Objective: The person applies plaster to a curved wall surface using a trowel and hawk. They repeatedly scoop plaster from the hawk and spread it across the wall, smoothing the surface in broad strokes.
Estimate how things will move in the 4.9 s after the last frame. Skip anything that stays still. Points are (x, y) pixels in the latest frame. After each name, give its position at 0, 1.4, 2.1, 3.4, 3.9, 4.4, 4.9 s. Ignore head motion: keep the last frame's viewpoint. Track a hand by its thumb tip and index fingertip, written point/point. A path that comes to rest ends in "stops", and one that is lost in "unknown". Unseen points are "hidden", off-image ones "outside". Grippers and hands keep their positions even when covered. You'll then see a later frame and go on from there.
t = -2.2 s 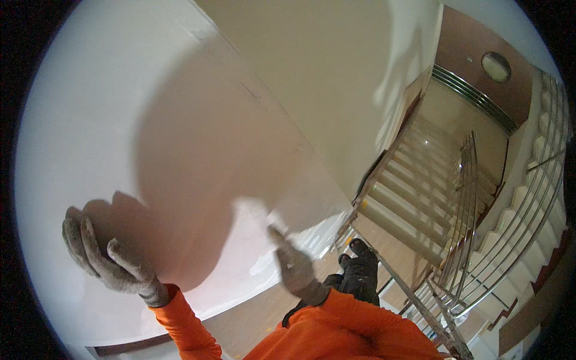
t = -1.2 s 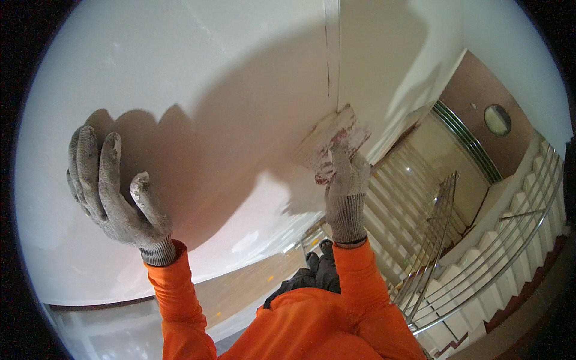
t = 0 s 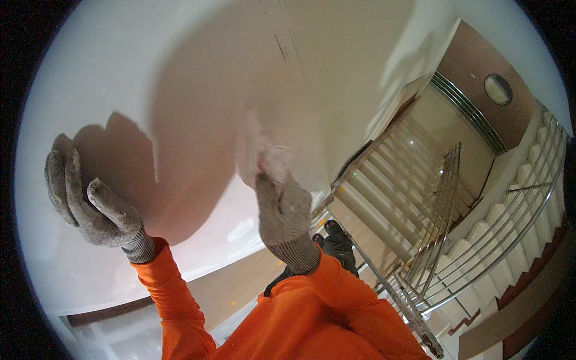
wide red plaster-covered scraper: (261, 151) (292, 114) (260, 146) (321, 146) (317, 137) (308, 118) (371, 52)
left hand: (93, 176)/(80, 142) (103, 197)/(84, 150) (104, 192)/(92, 145) (108, 195)/(86, 160) (108, 196)/(90, 165) (111, 199)/(98, 179) (111, 209)/(97, 172)
right hand: (269, 174)/(283, 150) (289, 142)/(304, 118) (245, 190)/(266, 161) (330, 141)/(325, 144) (325, 130)/(318, 130) (326, 102)/(312, 100) (398, 50)/(376, 37)

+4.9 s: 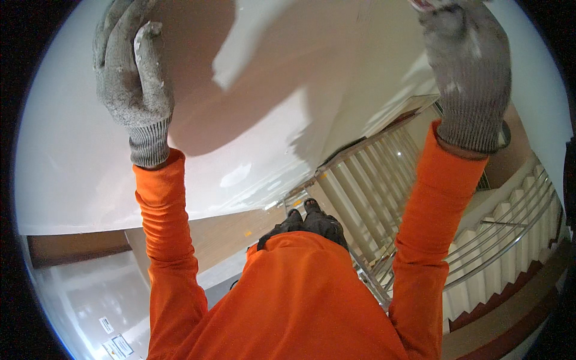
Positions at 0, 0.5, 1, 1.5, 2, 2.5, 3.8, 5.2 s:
wide red plaster-covered scraper: (428, 4) (337, 141) (296, 104) (293, 51) (384, 38) (335, 5) (368, 2) hidden
left hand: (149, 26)/outside (114, 76)/(119, 32) (150, 193)/(142, 160) (150, 201)/(139, 150) (170, 188)/(166, 153) (162, 211)/(160, 189) (204, 206)/(205, 175) (208, 220)/(213, 181)
right hand: (445, 7)/outside (339, 147)/(334, 145) (284, 109)/(282, 114) (298, 77)/(290, 72) (372, 53)/(386, 43) (303, 46)/(341, 16) outside unknown

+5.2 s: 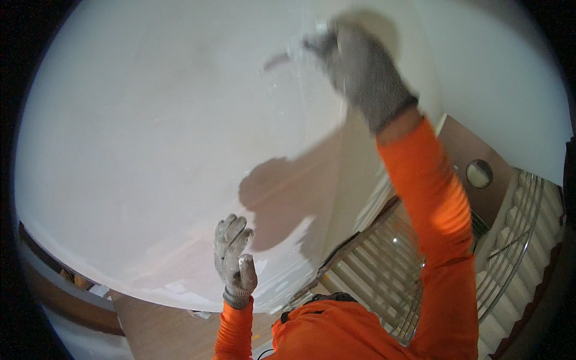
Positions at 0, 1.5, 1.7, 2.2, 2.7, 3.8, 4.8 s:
wide red plaster-covered scraper: (295, 52) (396, 219) (394, 256) (404, 329) (401, 337) (398, 345) outside
yellow-handled putty knife: hidden (406, 349) (406, 349) outside (399, 359) hidden (393, 359)
left hand: (247, 253)/(249, 233) (375, 217)/(377, 212) (385, 239)/(386, 241) (417, 322)/(432, 321) (423, 330)/(414, 333) (418, 332)/(411, 334) (352, 357)/(357, 359)
right hand: (315, 45)/(317, 49) (394, 257)/(395, 259) (411, 354)/(416, 353) outside outside outside outside

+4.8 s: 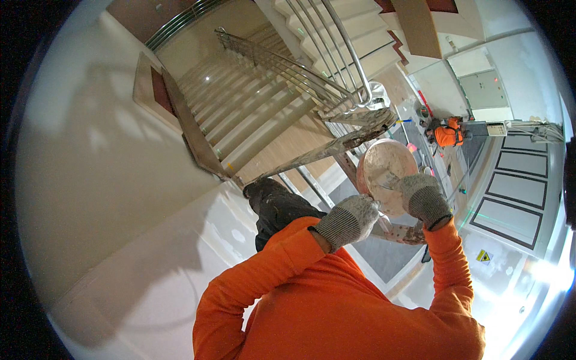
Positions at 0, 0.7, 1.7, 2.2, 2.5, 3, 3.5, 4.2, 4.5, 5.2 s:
wide red plaster-covered scraper: (382, 214) (359, 213) (281, 155) (174, 120) (164, 127) (181, 116) (150, 152) (182, 162) (162, 183) (215, 223)
yellow-handled putty knife: (390, 182) (425, 169) (373, 146) (256, 161) (249, 164) (217, 163) (185, 190) (90, 248) (57, 299) (221, 220)
left hand: (370, 220)/(373, 212) (351, 212)/(354, 190) (229, 165)/(233, 144) (155, 173)/(150, 152) (160, 177)/(154, 160) (182, 167)/(164, 157) (141, 190)/(148, 177) (192, 212)/(191, 206) (146, 207)/(159, 199) (158, 212)/(174, 193)
right hand: (403, 195)/(401, 185) (435, 175)/(424, 174) (398, 168)/(388, 149) (330, 174)/(317, 155) (318, 170)/(304, 151) (298, 167)/(280, 142) (295, 169)/(273, 143) (244, 166)/(224, 154) (270, 175)/(251, 128) (291, 153)/(273, 144)

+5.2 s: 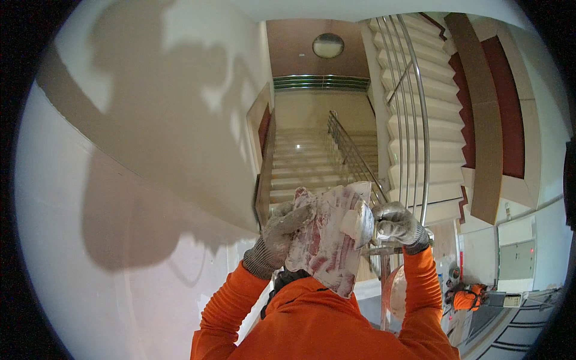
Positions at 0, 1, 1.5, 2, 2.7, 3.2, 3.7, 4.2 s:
wide red plaster-covered scraper: (328, 236) (293, 203) (310, 203) (289, 201) (263, 191) (254, 186) (213, 29) hidden
yellow-handled putty knife: (369, 225) (434, 286) hidden hidden hidden hidden hidden hidden
left hand: (303, 208)/(317, 207) (257, 196)/(264, 180) (280, 189)/(294, 185) (265, 220)/(270, 207) (254, 225)/(253, 219) (253, 230)/(249, 219) (207, 338)/(195, 336) outside
right hand: (382, 228)/(370, 222) (436, 295)/(436, 282) (398, 307)/(405, 295) (319, 238)/(316, 224) (277, 213)/(275, 193) (255, 212)/(246, 199) (239, 64)/(228, 44) unknown

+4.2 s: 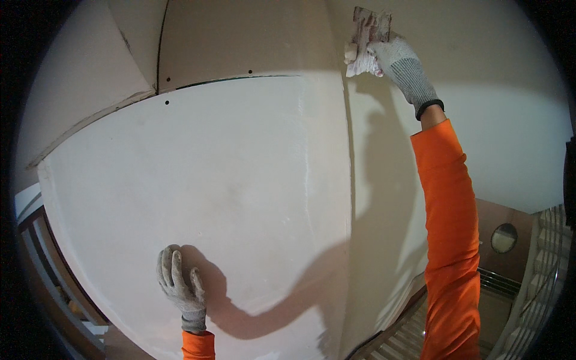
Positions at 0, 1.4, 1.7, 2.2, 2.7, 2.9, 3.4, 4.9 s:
wide red plaster-covered scraper: (367, 43) (304, 44) (300, 51) (314, 59) (330, 136) (363, 77) (360, 6) (324, 8)
right hand: (372, 52)/(373, 49) (298, 74)/(305, 64) (314, 70)/(315, 58) (337, 77)/(335, 61) (353, 156)/(338, 138) (376, 88)/(370, 77) (365, 10)/(366, 3) (331, 11)/(328, 2)

